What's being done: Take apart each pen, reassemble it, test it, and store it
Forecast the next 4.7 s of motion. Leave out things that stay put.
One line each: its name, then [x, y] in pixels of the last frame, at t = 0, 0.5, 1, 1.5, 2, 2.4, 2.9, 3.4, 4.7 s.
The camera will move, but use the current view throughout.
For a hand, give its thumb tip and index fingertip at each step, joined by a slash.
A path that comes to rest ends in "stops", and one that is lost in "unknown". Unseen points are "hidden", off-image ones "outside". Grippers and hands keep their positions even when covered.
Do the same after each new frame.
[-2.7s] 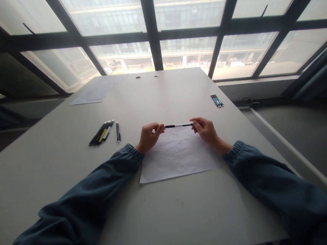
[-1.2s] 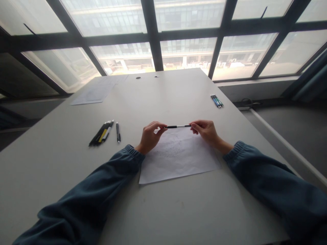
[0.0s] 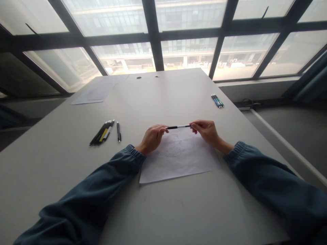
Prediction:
clear pen barrel with black grip: [181, 127] [181, 126] [181, 127] [181, 128] [183, 126] [182, 127] [182, 129] [184, 127] [190, 127]
left hand: [165, 128]/[169, 132] [169, 129]/[169, 123] [167, 129]/[169, 122] [167, 129]/[171, 125] [172, 133]/[170, 122] [170, 131]/[171, 124] [167, 129]/[172, 126] [172, 132]/[172, 128] [175, 137]/[176, 136]
right hand: [191, 125]/[190, 125] [192, 124]/[191, 125] [191, 126]/[190, 124] [189, 129]/[188, 126] [191, 126]/[190, 125] [190, 127]/[189, 126] [189, 129]/[188, 127] [191, 127]/[191, 125] [197, 126]/[197, 125]

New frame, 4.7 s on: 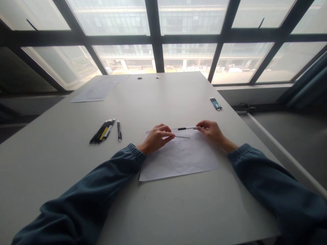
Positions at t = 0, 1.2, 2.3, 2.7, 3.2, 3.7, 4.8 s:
left hand: [174, 137]/[176, 137] [173, 139]/[173, 140] [168, 129]/[170, 133] [170, 130]/[169, 133] [173, 139]/[173, 137] stops
right hand: [196, 128]/[196, 127] [187, 140]/[188, 142] [204, 122]/[203, 129] stops

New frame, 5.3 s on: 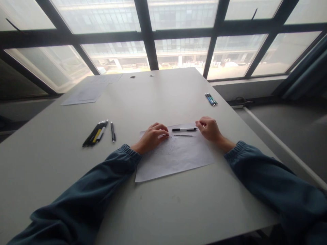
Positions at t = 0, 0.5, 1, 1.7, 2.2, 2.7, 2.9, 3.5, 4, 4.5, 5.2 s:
thin ink refill: [183, 135] [183, 136] [182, 133] [179, 134] [177, 132] [176, 133] [175, 133] [179, 126] [179, 126] [180, 125] [177, 127]
left hand: [168, 136]/[169, 137] [168, 134]/[168, 134] [168, 134]/[168, 134] [169, 134]/[170, 134] [169, 134]/[169, 134] [169, 133]/[170, 132] [170, 134]/[170, 132] [168, 137]/[164, 136] [168, 133]/[164, 133] [167, 130]/[166, 130] [165, 127]/[165, 126]
right hand: [197, 122]/[199, 129] [191, 136]/[191, 138] [189, 133]/[190, 137] [188, 134]/[188, 137] [185, 134]/[186, 136] [181, 133]/[182, 136] [182, 134]/[182, 136] [186, 128]/[186, 132] stops

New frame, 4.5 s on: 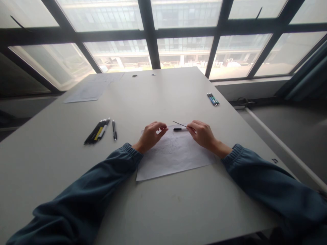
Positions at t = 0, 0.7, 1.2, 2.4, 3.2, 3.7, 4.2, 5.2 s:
clear pen barrel with black grip: [181, 129] [181, 129] [181, 129] [181, 129] [183, 130] [193, 120] [193, 120] [184, 126]
thin ink refill: [181, 125] [178, 127] [176, 129] [177, 133] [176, 129] [169, 120] [170, 121] [170, 127]
left hand: [168, 129]/[167, 129] [166, 126]/[166, 125] [167, 128]/[167, 128] [169, 134]/[171, 133] [166, 130]/[167, 130] [160, 124]/[161, 124] [161, 125]/[162, 125] [166, 129]/[167, 129]
right hand: [188, 127]/[188, 131] [187, 129]/[186, 132] [186, 131]/[184, 134] [183, 135]/[182, 137] [188, 130]/[186, 130] [195, 120]/[194, 120] [195, 120]/[194, 121] [189, 125]/[188, 128]

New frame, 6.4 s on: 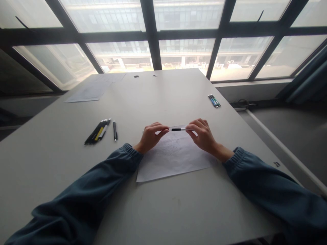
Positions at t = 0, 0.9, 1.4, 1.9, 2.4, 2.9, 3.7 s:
right hand: [187, 130]/[187, 131] [186, 132]/[185, 133] [185, 133]/[184, 134] [184, 134]/[185, 136] [184, 134]/[182, 133] stops

